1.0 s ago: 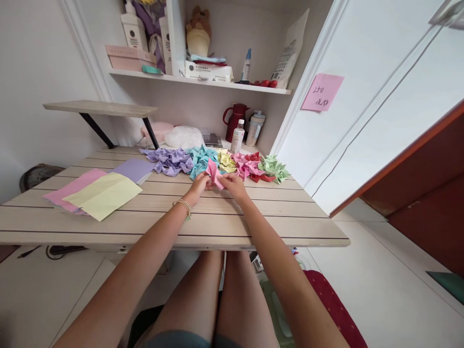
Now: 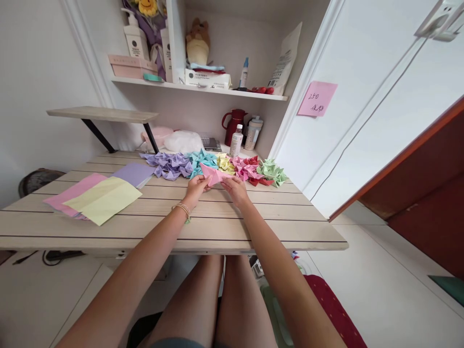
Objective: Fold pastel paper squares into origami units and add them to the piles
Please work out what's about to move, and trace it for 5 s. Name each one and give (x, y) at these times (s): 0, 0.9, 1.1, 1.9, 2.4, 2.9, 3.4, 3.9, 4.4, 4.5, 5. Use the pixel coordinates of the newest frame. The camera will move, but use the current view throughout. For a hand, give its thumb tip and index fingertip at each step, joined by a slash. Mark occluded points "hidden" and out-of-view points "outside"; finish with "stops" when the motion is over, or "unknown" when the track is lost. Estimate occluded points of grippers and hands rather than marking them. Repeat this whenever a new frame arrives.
pink origami paper: (212, 176) (214, 177) (212, 177) (213, 178) (217, 181) (221, 188) (213, 180) (218, 179) (218, 182) (217, 182) (220, 176)
right hand: (223, 178)/(225, 178) (228, 176)/(230, 172) (224, 179)/(226, 177) (221, 179)/(219, 183) (220, 180)/(221, 186) (219, 182)/(225, 188) (219, 180)/(218, 181) (222, 180)/(222, 180) (224, 176)/(225, 180) (223, 177)/(224, 180) (218, 183)/(223, 176)

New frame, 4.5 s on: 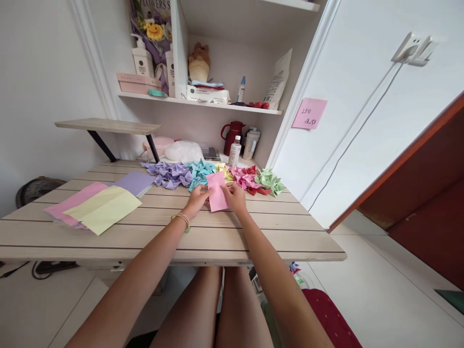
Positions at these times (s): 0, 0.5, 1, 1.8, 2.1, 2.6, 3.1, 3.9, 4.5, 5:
pink origami paper: (217, 191) (219, 185) (215, 184) (212, 181) (211, 181) (217, 189) (215, 197) (215, 198) (215, 192) (215, 191)
left hand: (215, 189)/(209, 191) (211, 190)/(210, 185) (214, 189)/(211, 188) (213, 189)/(208, 189) (209, 185)/(207, 189) (214, 189)/(210, 188) (213, 190)/(210, 189) (214, 191)/(210, 192) (215, 192)/(208, 184) (219, 198)/(215, 189)

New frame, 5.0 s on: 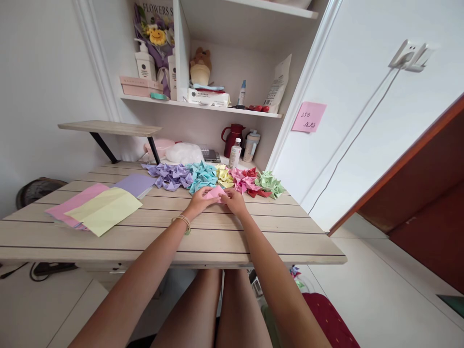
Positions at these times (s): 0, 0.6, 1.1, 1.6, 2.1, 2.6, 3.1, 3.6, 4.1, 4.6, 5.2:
left hand: (219, 200)/(215, 191) (209, 189)/(208, 187) (214, 194)/(212, 185) (213, 191)/(213, 193) (219, 198)/(217, 197) (214, 190)/(214, 192) (215, 193)/(216, 195) (222, 203)/(220, 189) (216, 190)/(218, 193) (213, 187)/(216, 196) (216, 193)/(216, 197)
right hand: (221, 195)/(220, 194) (220, 196)/(225, 192) (222, 194)/(224, 181) (222, 193)/(224, 185) (224, 191)/(225, 192) (218, 195)/(212, 193) (222, 190)/(222, 197) (228, 193)/(227, 192) (221, 191)/(222, 193) (223, 189)/(227, 196) (232, 185)/(235, 194)

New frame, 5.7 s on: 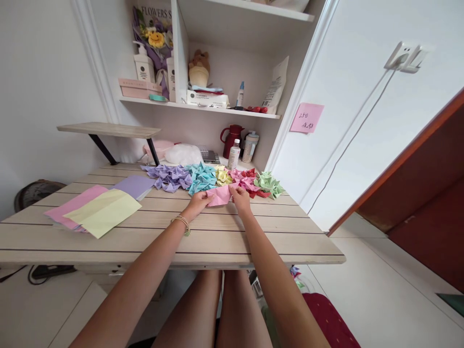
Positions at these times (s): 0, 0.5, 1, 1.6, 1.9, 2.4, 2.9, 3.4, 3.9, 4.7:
pink origami paper: (219, 195) (218, 194) (220, 187) (211, 189) (212, 190) (217, 190) (215, 188) stops
left hand: (218, 197)/(217, 198) (214, 193)/(214, 197) (207, 185)/(211, 188) (211, 191)/(208, 188) (209, 191)/(207, 188) (209, 189)/(208, 193) (210, 190)/(207, 192) (213, 191)/(209, 187) (212, 189)/(210, 199) (213, 192)/(207, 189)
right hand: (230, 186)/(233, 195) (233, 183)/(231, 190) (224, 190)/(226, 187) (220, 193)/(221, 191) (218, 197)/(221, 188) unknown

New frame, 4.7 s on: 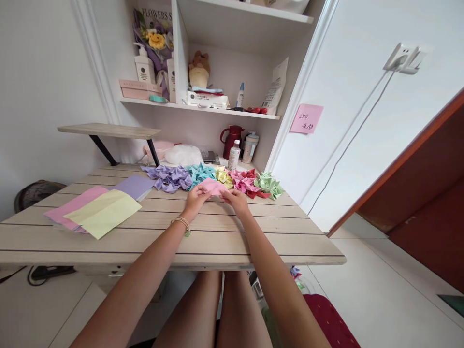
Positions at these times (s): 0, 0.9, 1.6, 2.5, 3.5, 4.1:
pink origami paper: (212, 189) (208, 186) (215, 193) (213, 190) (217, 197) (214, 203)
left hand: (213, 193)/(207, 190) (215, 196)/(213, 194) (216, 196)/(214, 188) (211, 190)/(211, 193) (213, 192)/(212, 198) (214, 204)/(219, 203)
right hand: (222, 192)/(225, 194) (216, 195)/(218, 197) (218, 202)/(216, 190) (221, 192)/(219, 195) unknown

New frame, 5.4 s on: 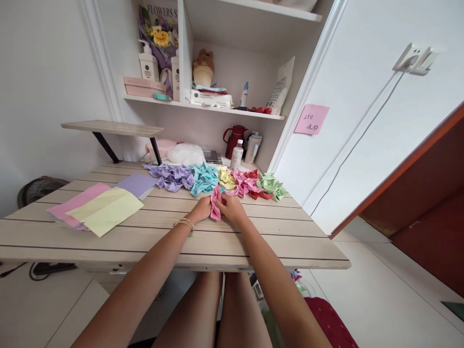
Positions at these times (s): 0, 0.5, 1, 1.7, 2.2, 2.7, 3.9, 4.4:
left hand: (217, 204)/(220, 206) (216, 193)/(216, 197) (216, 192)/(215, 195) (219, 197)/(216, 204) (220, 200)/(218, 204) (220, 201)/(217, 207) stops
right hand: (215, 202)/(223, 208) (221, 198)/(219, 195) (228, 199)/(224, 197) (225, 205)/(221, 204) (224, 206)/(219, 203) (224, 206)/(220, 203) stops

